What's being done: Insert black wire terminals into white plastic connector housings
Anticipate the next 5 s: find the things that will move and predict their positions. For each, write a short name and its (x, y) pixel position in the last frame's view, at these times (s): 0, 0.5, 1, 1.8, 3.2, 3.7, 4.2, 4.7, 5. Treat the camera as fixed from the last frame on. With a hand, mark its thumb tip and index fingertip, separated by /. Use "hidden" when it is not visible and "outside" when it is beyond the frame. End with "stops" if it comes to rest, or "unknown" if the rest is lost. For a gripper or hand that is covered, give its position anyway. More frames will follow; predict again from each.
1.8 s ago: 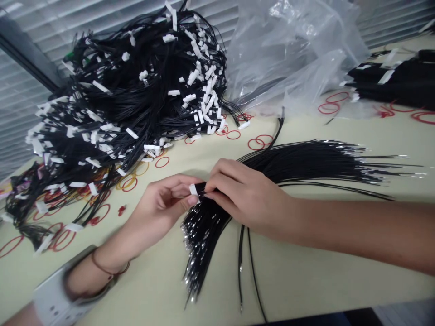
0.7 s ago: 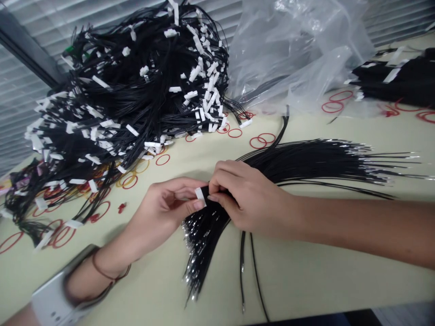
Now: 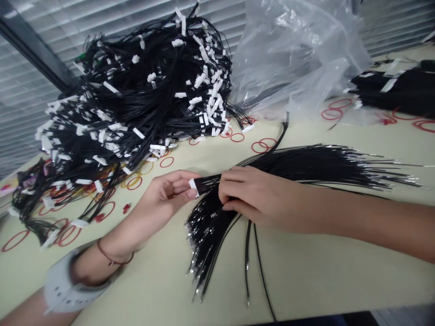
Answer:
white connector housing with black wires: (194, 187) (194, 187) (194, 187) (197, 192) (192, 183) (201, 193) (200, 194) (203, 199) (200, 188)
left hand: (201, 190)/(205, 180) (203, 190)/(206, 180) (202, 190)/(207, 181) (204, 196)/(211, 186) (196, 188)/(200, 187) (202, 192)/(208, 197) (202, 192)/(206, 195) (207, 200)/(210, 203) (204, 189)/(207, 193)
right hand: (228, 202)/(230, 207) (226, 191)/(227, 197) (229, 189)/(230, 194) (226, 191)/(229, 198) (218, 206)/(216, 211) (224, 186)/(224, 194) (225, 189)/(224, 194) (222, 191)/(220, 198) (226, 179)/(221, 185)

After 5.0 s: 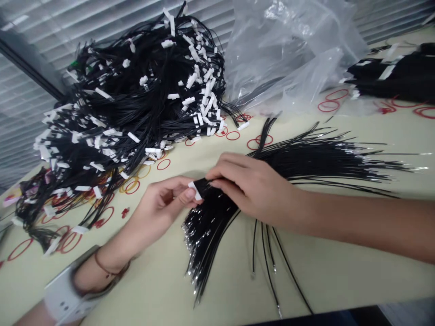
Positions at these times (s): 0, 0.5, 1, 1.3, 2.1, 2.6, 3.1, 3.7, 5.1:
left hand: (199, 191)/(202, 194) (193, 186)/(199, 176) (194, 190)/(201, 178) (196, 192)/(204, 182) (199, 189)/(206, 180) (195, 186)/(202, 178) (197, 183)/(202, 177) (196, 184)/(203, 178) (195, 188)/(205, 183)
right hand: (220, 180)/(215, 186) (229, 182)/(220, 184) (223, 183)/(211, 191) (223, 185)/(209, 184) (216, 182)/(210, 184) (284, 201)/(271, 206) (248, 208)/(243, 212) (240, 198)/(237, 204) (248, 232)/(233, 240)

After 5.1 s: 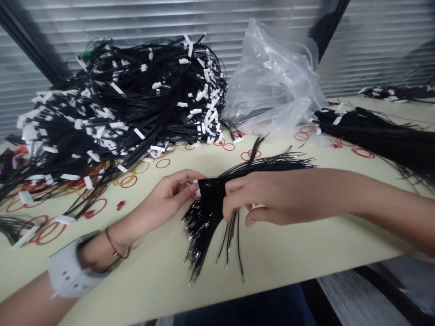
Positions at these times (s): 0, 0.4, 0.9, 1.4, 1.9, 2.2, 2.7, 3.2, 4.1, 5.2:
black wire with metal terminal: hidden hidden (270, 189) (271, 186) (276, 180) (275, 177) stops
left hand: (201, 183)/(208, 180) (201, 183)/(208, 179) (202, 183)/(210, 180) (201, 183)/(209, 180) (201, 184)/(209, 179) (201, 184)/(207, 177) (203, 189)/(209, 177) (203, 189)/(210, 179) (204, 188)/(210, 179) (205, 195)/(213, 186)
right hand: (245, 218)/(232, 225) (244, 216)/(240, 230) (240, 214)/(236, 225) (235, 212)/(230, 224) (226, 191)/(226, 197) (227, 185)/(226, 190) (227, 185)/(228, 191) (227, 185)/(228, 192) (230, 185)/(228, 190) (229, 190)/(226, 193)

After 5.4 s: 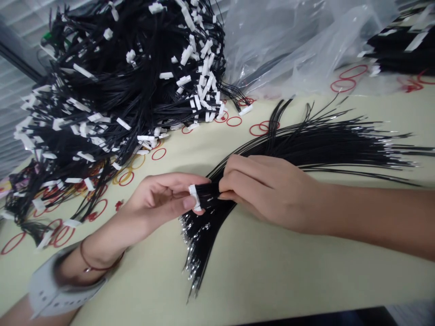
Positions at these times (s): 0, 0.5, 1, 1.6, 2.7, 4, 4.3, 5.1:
white connector housing with black wires: (195, 197) (201, 206) (202, 207) (200, 198) (196, 193) (197, 193) (198, 195) (203, 196)
left hand: (200, 199)/(210, 184) (206, 207)/(218, 190) (209, 207)/(219, 190) (203, 200)/(214, 181) (201, 194)/(210, 178) (201, 194)/(212, 180) (203, 196)/(213, 182) (205, 200)/(215, 179)
right hand: (227, 189)/(225, 191) (226, 198)/(225, 201) (228, 216)/(232, 221) (228, 196)/(224, 200) (231, 191)/(228, 194) (227, 185)/(211, 189) (227, 190)/(207, 183) (224, 186)/(215, 188)

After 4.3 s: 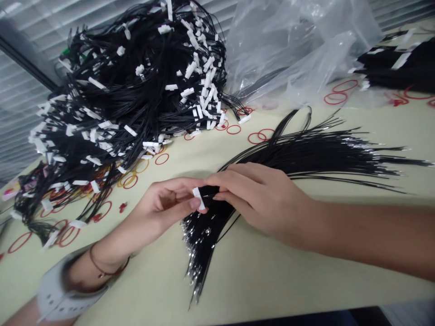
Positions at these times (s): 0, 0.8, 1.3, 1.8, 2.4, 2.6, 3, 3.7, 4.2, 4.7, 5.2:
white connector housing with black wires: (198, 198) (203, 199) (196, 193) (195, 191) (196, 192) (196, 192) (197, 195) (194, 190) (199, 196) stops
black wire with metal terminal: hidden hidden (304, 156) (305, 154) (306, 156) (305, 156) (306, 158) (304, 154) (298, 161) (296, 167) (296, 167)
left hand: (203, 199)/(213, 186) (205, 203)/(215, 183) (201, 193)/(209, 180) (200, 191)/(209, 178) (199, 192)/(208, 179) (199, 192)/(208, 179) (201, 195)/(210, 181) (201, 189)/(207, 174) (204, 198)/(212, 182) stops
right hand: (225, 194)/(207, 187) (222, 190)/(213, 192) (237, 179)/(237, 186) (242, 175)/(236, 180) (238, 179)/(238, 182) (243, 178)/(243, 186) (240, 183)/(241, 193) (242, 173)/(233, 181) (226, 193)/(221, 197) (222, 216)/(214, 221) (227, 199)/(211, 198)

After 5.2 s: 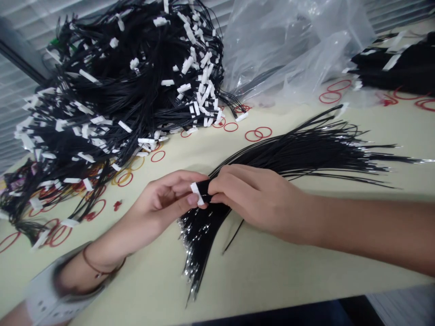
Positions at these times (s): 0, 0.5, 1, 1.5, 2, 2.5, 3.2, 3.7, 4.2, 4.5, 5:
white connector housing with black wires: (197, 194) (198, 195) (198, 195) (198, 195) (202, 202) (187, 183) (188, 185) (189, 185) (189, 186) (190, 187) (191, 189)
black wire with metal terminal: (292, 163) (293, 164) (301, 160) (298, 158) (298, 159) hidden hidden hidden hidden hidden hidden
black wire with metal terminal: hidden hidden hidden hidden hidden hidden (282, 176) (287, 177) (301, 164) (300, 160) (300, 159)
left hand: (201, 195)/(210, 180) (201, 196)/(211, 182) (201, 198)/(210, 184) (202, 197)/(211, 182) (206, 204)/(216, 188) (193, 182)/(199, 171) (194, 183)/(201, 173) (194, 184)/(201, 175) (196, 186)/(203, 176) stops
right hand: (224, 196)/(208, 194) (222, 204)/(212, 199) (222, 196)/(213, 196) (221, 198)/(212, 195) (218, 202)/(212, 208) (244, 204)/(245, 215) (233, 203)/(223, 215) (240, 234)/(246, 238) (229, 191)/(227, 199) (226, 185)/(228, 192) (225, 188)/(224, 192)

